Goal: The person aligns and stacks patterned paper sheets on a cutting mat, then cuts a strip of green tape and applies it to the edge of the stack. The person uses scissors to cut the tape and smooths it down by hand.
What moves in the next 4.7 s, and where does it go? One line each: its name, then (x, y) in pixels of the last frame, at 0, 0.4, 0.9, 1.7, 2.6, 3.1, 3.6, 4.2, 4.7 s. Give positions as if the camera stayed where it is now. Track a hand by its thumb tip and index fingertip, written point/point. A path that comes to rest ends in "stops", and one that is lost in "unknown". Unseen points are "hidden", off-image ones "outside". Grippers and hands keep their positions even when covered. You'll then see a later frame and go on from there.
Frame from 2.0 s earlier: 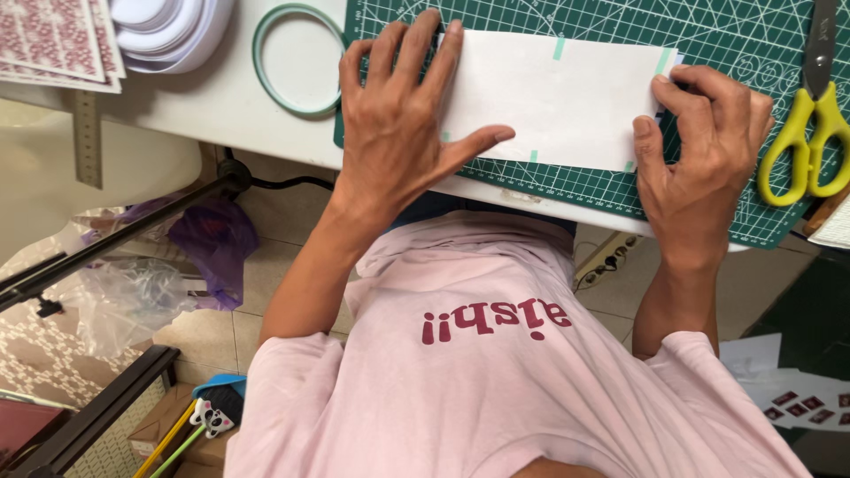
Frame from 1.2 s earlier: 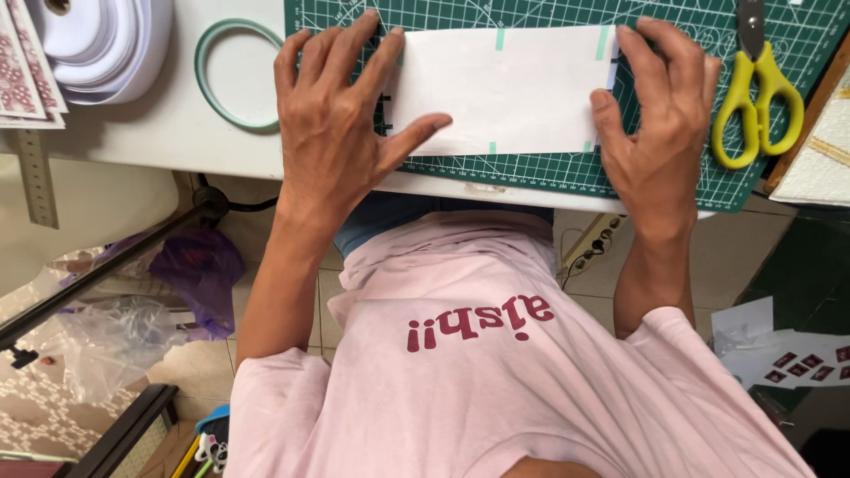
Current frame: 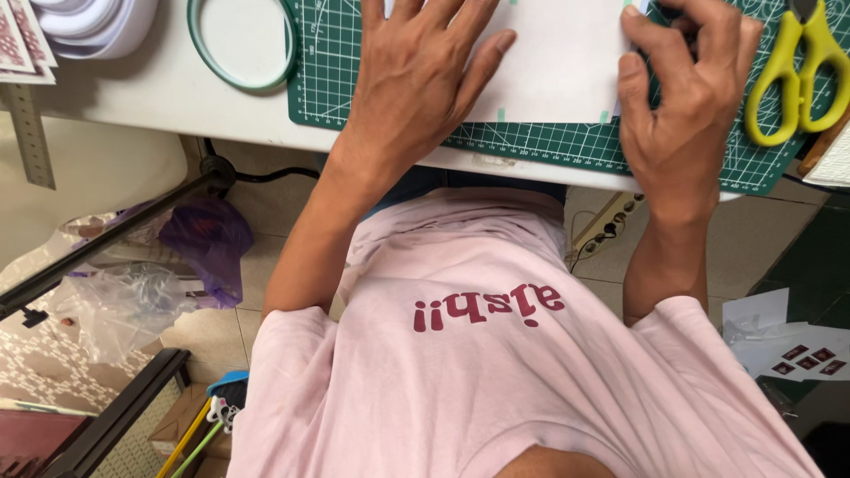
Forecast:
white sheet with ribbons and green tape: (507, 56) (507, 55) (507, 55) (507, 55) (512, 48) (509, 83) (500, 157) outside outside
left hand: (501, 42)/outside (506, 171)/(501, 120) (510, 175)/(495, 113) (455, 94)/(375, 12) (458, 58)/outside (484, 192)/(464, 71) (429, 177)/(446, 163) outside outside
right hand: (635, 66)/(635, 34) (686, 56)/(669, 17) (591, 150)/(603, 119) (642, 142)/(658, 105) (606, 63)/outside (543, 188)/(567, 73) (555, 199)/(547, 189) outside outside

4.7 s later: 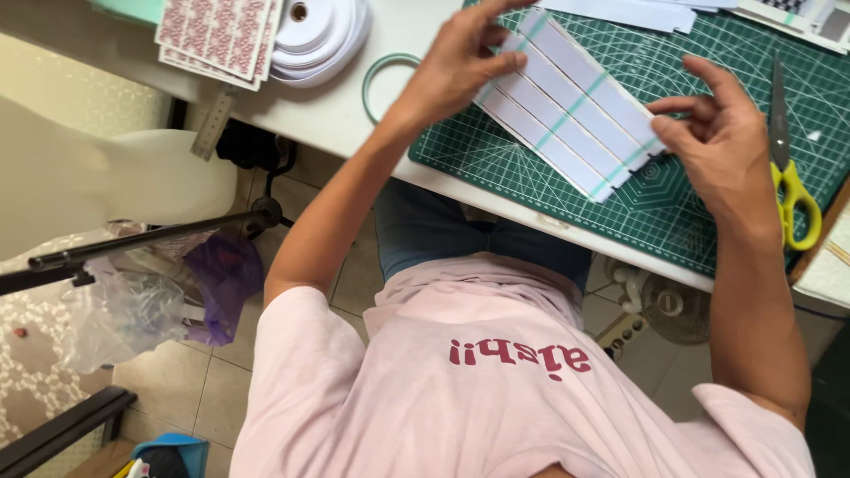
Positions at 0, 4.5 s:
white sheet with ribbons and green tape: (568, 109) (425, 3)
left hand: (517, 63)/(524, 8) outside/(265, 31)
right hand: (649, 120)/(682, 55) (449, 15)/outside

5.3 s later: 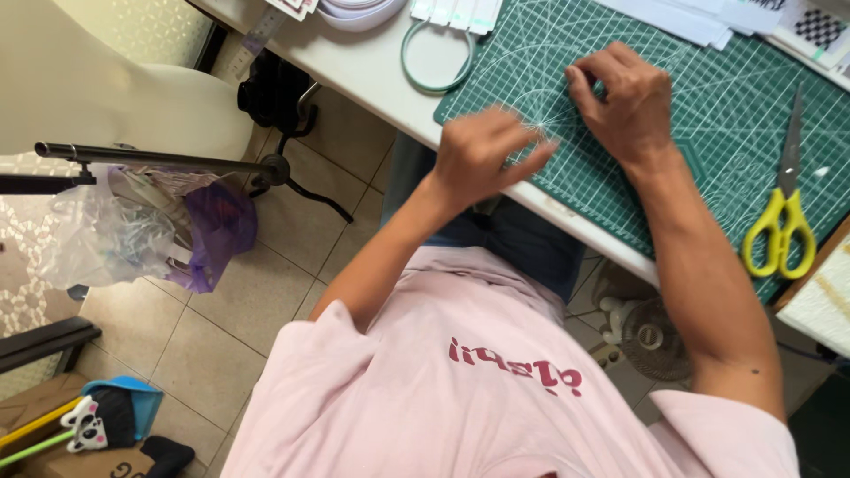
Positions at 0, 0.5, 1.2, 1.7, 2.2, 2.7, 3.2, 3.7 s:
red patterned paper sheet: hidden hidden hidden hidden (632, 163) (620, 145) (629, 138) (629, 166)
left hand: (544, 153)/(525, 148) (572, 127)/(547, 132) (442, 26)/(430, 7) (503, 99)/(512, 66) (573, 238)/(597, 179) (578, 237)/(595, 161) (599, 228)/(601, 152) outside
right hand: (569, 70)/(578, 73) (567, 101)/(573, 98) (616, 65)/(609, 75) (712, 47)/(684, 49) outside (738, 180)/(741, 175) (633, 204)/(654, 178) (636, 211)/(663, 187)

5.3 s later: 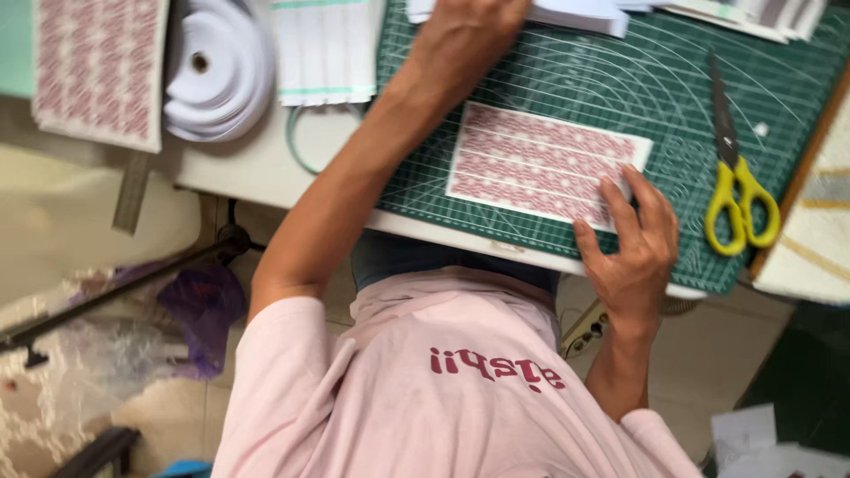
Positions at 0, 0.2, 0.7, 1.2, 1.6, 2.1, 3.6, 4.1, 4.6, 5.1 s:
white ribbon strip: hidden hidden (516, 17) (519, 16) (548, 58) (525, 269) hidden (561, 133) (554, 133) (549, 134)
left hand: (501, 8)/(507, 8) (524, 14)/(519, 13) (536, 16)/(532, 27) (545, 19)/outside (562, 78)/(588, 58) (534, 273)/(529, 262) (498, 52)/(488, 72) (478, 110)/(479, 104) stops
right hand: (578, 222)/(607, 189) (578, 230)/(602, 197) (580, 240)/(610, 213) (577, 243)/(612, 215) (600, 247)/(628, 216) (655, 271)/(570, 254) unknown

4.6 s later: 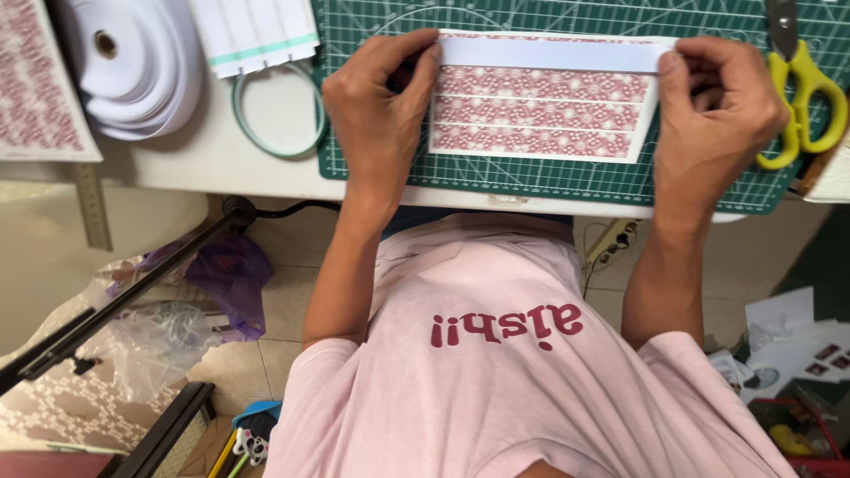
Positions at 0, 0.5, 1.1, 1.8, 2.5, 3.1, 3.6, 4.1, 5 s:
left hand: (433, 43)/(431, 31) (434, 41)/(434, 29) (481, 142)/(464, 86) (502, 187)/(479, 126) (498, 181)/(479, 128) (496, 179)/(473, 126) (496, 183)/(475, 128) (495, 173)/(476, 120) (491, 184)/(468, 117)
right hand: (672, 56)/(679, 52) (663, 56)/(670, 46) (629, 136)/(647, 111) (603, 176)/(607, 143) stops

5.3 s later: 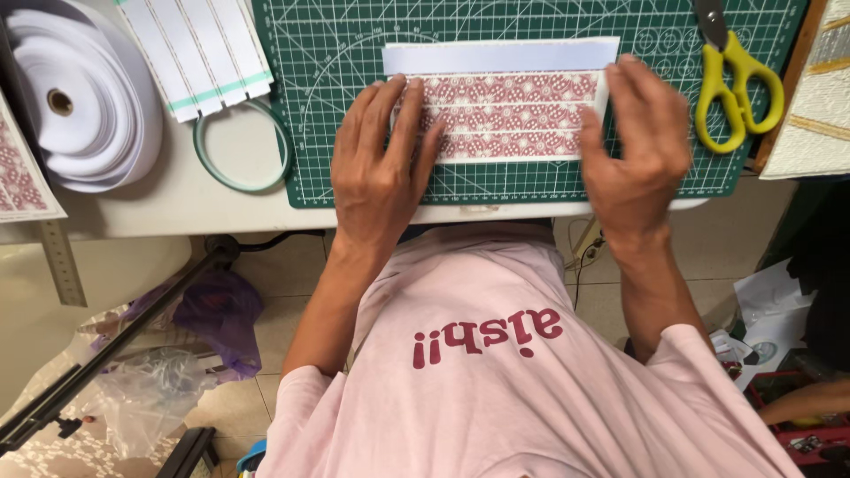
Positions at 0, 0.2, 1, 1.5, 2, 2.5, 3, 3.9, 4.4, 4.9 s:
white ribbon strip: (501, 57) (508, 54) (513, 51) (512, 51) (511, 54) (512, 54) (509, 52) (515, 42) stops
left hand: (441, 129)/(416, 89) (446, 122)/(421, 83) (449, 118)/(417, 79) (450, 118)/(416, 76) (451, 123)/(414, 80) (451, 122)/(415, 79) (449, 119)/(413, 76) (444, 114)/(409, 68) unknown
right hand: (602, 112)/(622, 75) (591, 110)/(612, 74) (594, 106)/(610, 69) (590, 106)/(604, 70) (586, 107)/(599, 70) (587, 108)/(601, 69) (591, 108)/(602, 69) (602, 100)/(618, 57) (637, 99)/(662, 50) (635, 119)/(674, 70)

